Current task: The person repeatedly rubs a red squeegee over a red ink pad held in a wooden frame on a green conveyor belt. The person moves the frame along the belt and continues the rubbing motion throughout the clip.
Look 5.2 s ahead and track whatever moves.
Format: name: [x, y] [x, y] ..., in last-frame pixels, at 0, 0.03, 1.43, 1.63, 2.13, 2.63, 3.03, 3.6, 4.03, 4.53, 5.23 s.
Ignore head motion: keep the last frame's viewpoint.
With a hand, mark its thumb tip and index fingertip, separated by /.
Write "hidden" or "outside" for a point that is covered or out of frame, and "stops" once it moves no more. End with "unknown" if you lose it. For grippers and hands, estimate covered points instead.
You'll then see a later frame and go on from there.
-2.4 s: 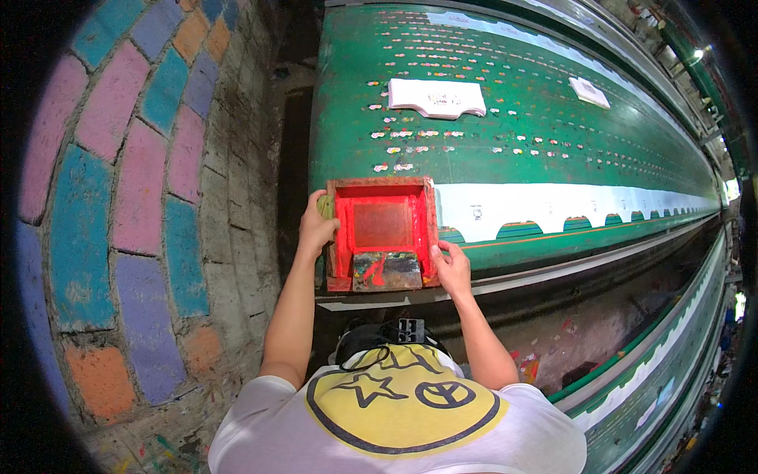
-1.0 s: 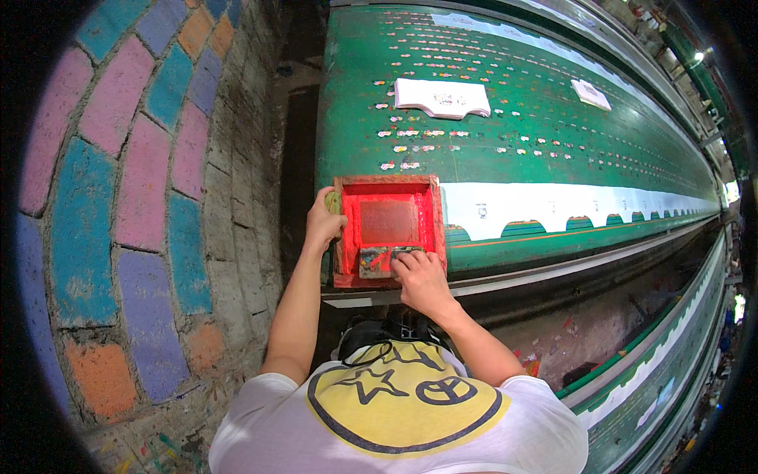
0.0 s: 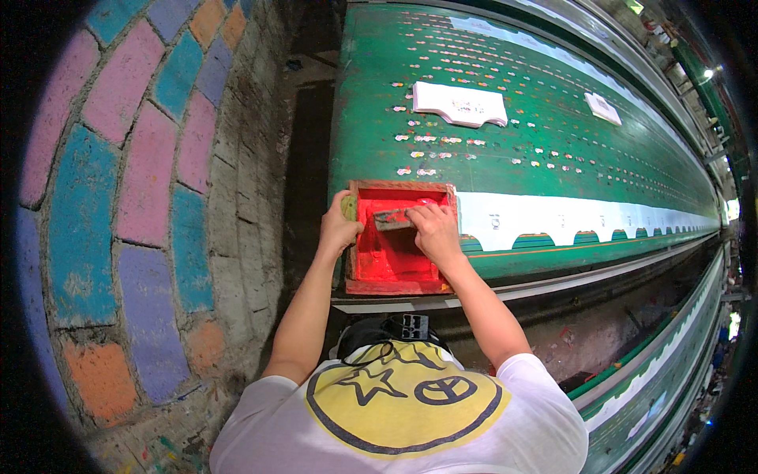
wooden printing screen frame with red ink: [400, 237] [400, 236] [400, 233] [401, 233] [403, 234] [403, 235] [423, 229] [487, 229] stops
ink-stained squeegee: [402, 218] [401, 213] [390, 199] [391, 219] [414, 199] [397, 256] [412, 252] [485, 245] [479, 247] stops
left hand: [361, 228]/[349, 194] [361, 227]/[349, 193] [357, 202]/[347, 187] [348, 190]/[346, 188] [358, 202]/[349, 187] [364, 221]/[347, 187] [379, 215]/[365, 182] [451, 214]/[437, 183] stops
right hand: [419, 223]/[413, 216] [419, 219]/[412, 213] [409, 206]/[401, 198] [409, 224]/[400, 218] [431, 208]/[425, 204] [411, 267]/[404, 252] [437, 261]/[428, 247] [510, 254]/[504, 243] [505, 258]/[502, 245] stops

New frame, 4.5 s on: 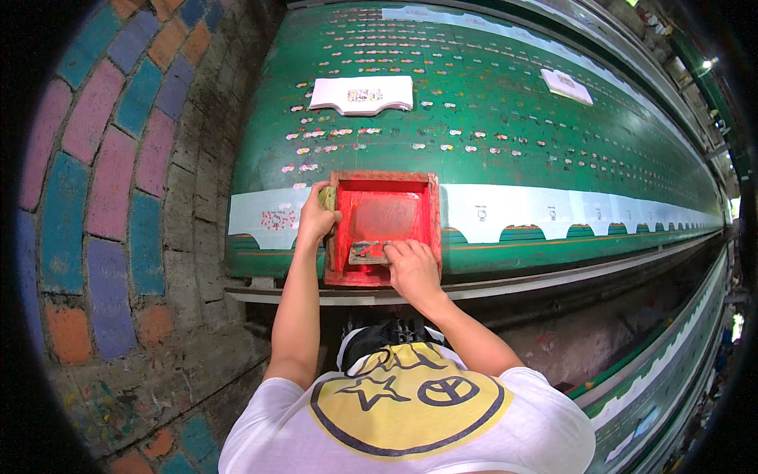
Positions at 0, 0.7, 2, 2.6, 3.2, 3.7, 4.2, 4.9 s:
wooden printing screen frame with red ink: [383, 228] [384, 228] [386, 226] [386, 226] [384, 226] [384, 227] [385, 227] [433, 221]
ink-stained squeegee: [378, 252] [379, 253] [384, 186] [385, 259] [384, 258] [384, 258] [385, 258] [437, 251]
left hand: [339, 215]/[328, 183] [341, 215]/[330, 182] [343, 215]/[331, 182] [342, 215]/[330, 183] [341, 213]/[329, 181] [341, 214]/[329, 181] [342, 214]/[330, 183] [389, 205]/[375, 173]
right hand: [396, 264]/[389, 249] [397, 265]/[389, 250] [402, 189]/[398, 188] [401, 269]/[395, 258] [399, 269]/[393, 257] [402, 268]/[393, 255] [400, 270]/[394, 257] [453, 260]/[448, 250]

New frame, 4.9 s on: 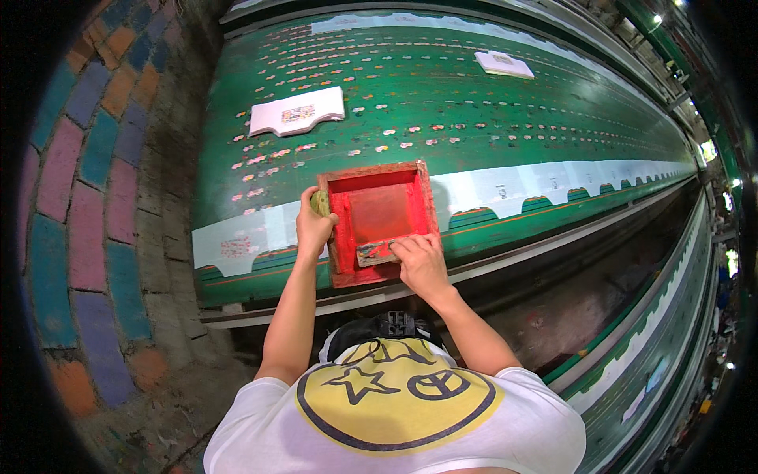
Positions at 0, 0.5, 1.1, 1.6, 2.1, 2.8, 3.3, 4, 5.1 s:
wooden printing screen frame with red ink: [379, 223] [424, 218] [422, 220] [425, 221] [425, 223] [435, 217] [494, 206] stops
ink-stained squeegee: [385, 251] [437, 239] [439, 243] [437, 251] [422, 193] [443, 237] [508, 221] [516, 233] [497, 179]
left hand: [333, 216]/[316, 188] [382, 211]/[363, 184] [381, 214]/[363, 187] [383, 215]/[365, 188] [386, 216]/[367, 189] [395, 209]/[376, 182] [461, 198]/[443, 173] stops
right hand: [402, 258]/[395, 249] [454, 245]/[447, 236] [459, 250]/[450, 239] [453, 256]/[447, 246] [441, 193]/[434, 189] [461, 245]/[454, 233] [520, 225]/[516, 217] [526, 239]/[522, 230] [512, 182]/[504, 176]

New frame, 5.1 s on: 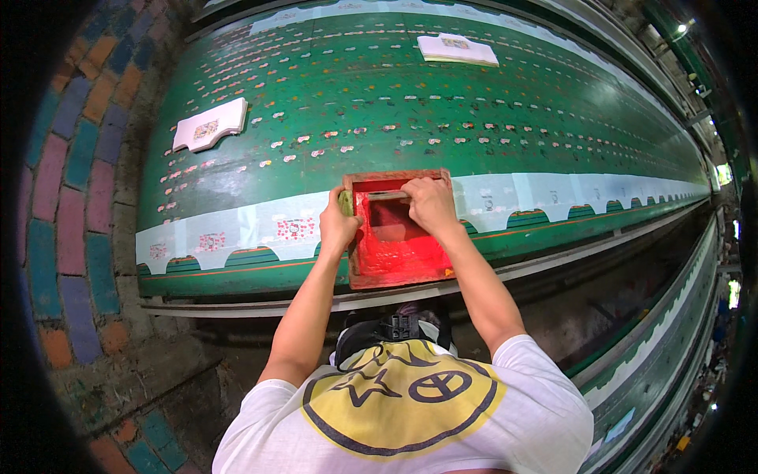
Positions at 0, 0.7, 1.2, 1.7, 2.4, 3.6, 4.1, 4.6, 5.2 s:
wooden printing screen frame with red ink: [402, 230] [411, 221] [483, 215] [480, 216] [482, 217] [540, 207] stops
ink-stained squeegee: [397, 196] [413, 249] [490, 235] [492, 237] [489, 203] [551, 222] [556, 224] stops
left hand: [360, 218]/[342, 188] [367, 211]/[350, 180] [446, 204]/[428, 174] [443, 205]/[427, 177] [448, 207]/[430, 179] [512, 197]/[498, 170] [516, 199]/[501, 173] stops
right hand: [418, 199]/[407, 192] [432, 257]/[426, 245] [504, 245]/[499, 233] [505, 246]/[501, 234] [501, 212]/[497, 202] [561, 230]/[558, 220] [566, 230]/[563, 221] [566, 233]/[563, 223] [570, 236]/[568, 226]

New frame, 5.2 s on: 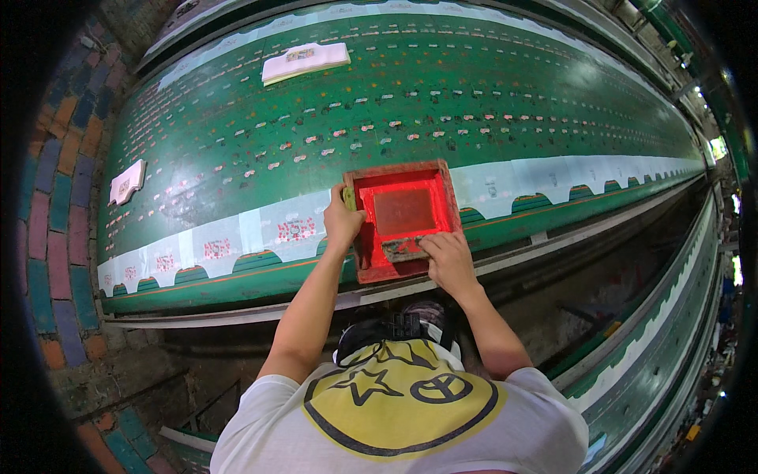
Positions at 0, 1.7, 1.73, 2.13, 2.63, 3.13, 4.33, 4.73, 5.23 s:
wooden printing screen frame with red ink: [403, 220] [402, 224] [401, 226] [459, 204] [484, 204] [483, 205] [494, 202] [540, 193] [538, 195]
ink-stained squeegee: [410, 249] [405, 249] [406, 250] [466, 227] [495, 221] [503, 234] [507, 220] [555, 206] [556, 209]
left hand: [362, 213]/[342, 185] [361, 218]/[342, 189] [361, 219]/[341, 189] [419, 199]/[399, 169] [450, 198]/[431, 171] [450, 199]/[431, 173] [458, 196]/[440, 167] [514, 186]/[497, 161] [513, 190]/[497, 164]
right hand: [431, 256]/[422, 244] [425, 256]/[416, 244] [425, 257]/[416, 244] [482, 235]/[477, 223] [509, 229]/[504, 218] [517, 240]/[512, 228] [520, 227]/[517, 217] [564, 212]/[560, 203] [565, 217]/[561, 206]

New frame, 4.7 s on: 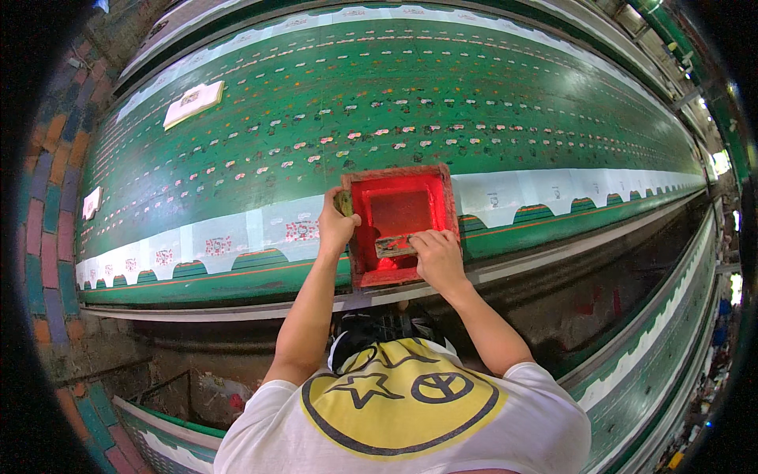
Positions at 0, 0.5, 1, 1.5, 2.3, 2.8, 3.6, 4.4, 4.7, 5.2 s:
wooden printing screen frame with red ink: [400, 225] [404, 227] [406, 227] [408, 228] [408, 227] [469, 213] [485, 214] [486, 216] [487, 216] [507, 207]
ink-stained squeegee: [403, 245] [409, 249] [413, 249] [412, 243] [411, 249] [482, 232] [500, 231] [490, 188] [492, 203] [522, 223]
left hand: [357, 219]/[339, 190] [360, 223]/[344, 192] [364, 218]/[345, 192] [365, 219]/[347, 192] [366, 218]/[348, 190] [433, 207]/[415, 178] [452, 205]/[434, 178] [453, 207]/[435, 179] [455, 208]/[437, 180] [476, 203]/[460, 174]
right hand: [419, 253]/[412, 242] [426, 258]/[419, 245] [430, 259]/[424, 247] [429, 250]/[422, 240] [427, 256]/[421, 245] [496, 240]/[491, 229] [514, 240]/[508, 228] [501, 192]/[497, 185] [506, 210]/[501, 202] [535, 227]/[530, 218]

